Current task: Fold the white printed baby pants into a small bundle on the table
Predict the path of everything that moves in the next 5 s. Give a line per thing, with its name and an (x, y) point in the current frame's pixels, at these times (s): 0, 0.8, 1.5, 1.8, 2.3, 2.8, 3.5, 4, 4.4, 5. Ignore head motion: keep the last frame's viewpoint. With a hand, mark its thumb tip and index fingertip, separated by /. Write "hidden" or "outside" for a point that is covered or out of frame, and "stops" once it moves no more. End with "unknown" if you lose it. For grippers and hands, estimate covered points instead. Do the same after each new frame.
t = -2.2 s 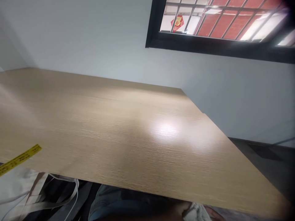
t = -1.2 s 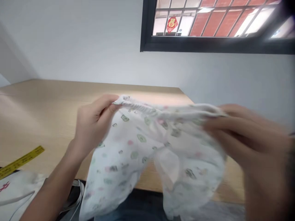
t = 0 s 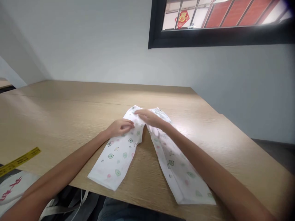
white printed baby pants: (147, 144) (150, 144) (151, 142) (148, 140) (144, 138) (124, 147) (143, 157) (145, 156) (143, 156) (141, 168)
left hand: (130, 127)/(134, 128) (133, 157)/(139, 158) outside/(219, 214) (224, 216)/(217, 209) (191, 190)/(194, 191) (101, 172)/(110, 163) (144, 133)/(146, 130) outside/(159, 195) (143, 205)/(154, 198) outside/(140, 219)
right hand: (140, 115)/(134, 116) (138, 109)/(134, 109) (153, 116)/(150, 110) (158, 114)/(157, 106) (162, 110)/(159, 110) unknown

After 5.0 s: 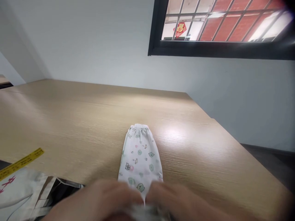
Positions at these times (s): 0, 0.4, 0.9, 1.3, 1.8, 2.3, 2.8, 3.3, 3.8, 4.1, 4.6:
white printed baby pants: (141, 163) (141, 148) (140, 149) (140, 146) (138, 144) (140, 146) (142, 140) (140, 140) (140, 140) (141, 141) (139, 148)
left hand: (126, 211)/(139, 205) (138, 123)/(140, 123) (137, 123)/(141, 120) (143, 136)/(150, 132) (133, 129)/(135, 126) (124, 163)/(137, 157) (128, 142)/(129, 147) (129, 135)/(126, 126) (123, 134)/(126, 130) (135, 127)/(137, 128) (132, 154)/(128, 148)
right hand: (152, 219)/(147, 212) (145, 124)/(143, 123) (143, 128)/(140, 127) (125, 182)/(117, 158) (139, 176)/(128, 172) (156, 165)/(143, 154) (153, 142)/(153, 147) (150, 137)/(153, 124) (162, 143)/(155, 140) (155, 155)/(160, 150) (150, 135)/(148, 132)

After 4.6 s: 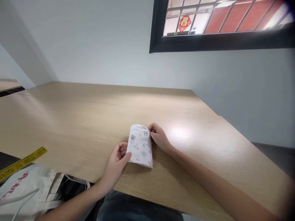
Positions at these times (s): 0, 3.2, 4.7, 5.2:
white printed baby pants: (140, 146) (158, 142) (142, 144) (147, 143)
left hand: (133, 152)/(129, 147) (125, 94)/(125, 97) (126, 166)/(135, 151) (156, 150)/(161, 145)
right hand: (152, 134)/(149, 130) (202, 103)/(209, 118) (125, 119)/(122, 116) (145, 114)/(141, 112)

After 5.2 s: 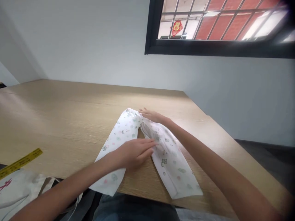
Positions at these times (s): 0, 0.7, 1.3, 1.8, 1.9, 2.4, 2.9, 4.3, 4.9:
white printed baby pants: (144, 142) (141, 143) (139, 142) (124, 149) (119, 149) (133, 155) (141, 160) (141, 165) (140, 158)
left hand: (153, 149)/(157, 143) outside/(204, 200) (198, 200)/(198, 199) (122, 177)/(129, 181) (97, 172)/(102, 170) (114, 183)/(122, 179) (146, 152)/(145, 140) outside (132, 128)/(132, 132)
right hand: (141, 114)/(137, 112) (146, 122)/(142, 118) (158, 119)/(154, 112) (144, 103)/(141, 103) (131, 103)/(128, 105) (131, 118)/(124, 115) (131, 134)/(125, 133) unknown

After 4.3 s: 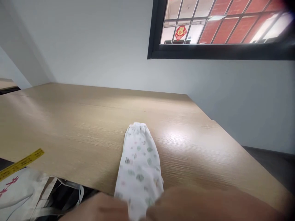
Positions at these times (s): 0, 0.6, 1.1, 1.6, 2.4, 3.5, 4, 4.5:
white printed baby pants: (139, 169) (140, 162) (140, 157) (139, 158) (139, 150) (139, 151) (139, 156) (141, 159)
left hand: outside (133, 131)/(132, 135) (143, 150)/(152, 153) (135, 157)/(139, 143) (128, 176)/(132, 157) (126, 155)/(122, 142) (129, 152)/(129, 152) (127, 154)/(128, 166)

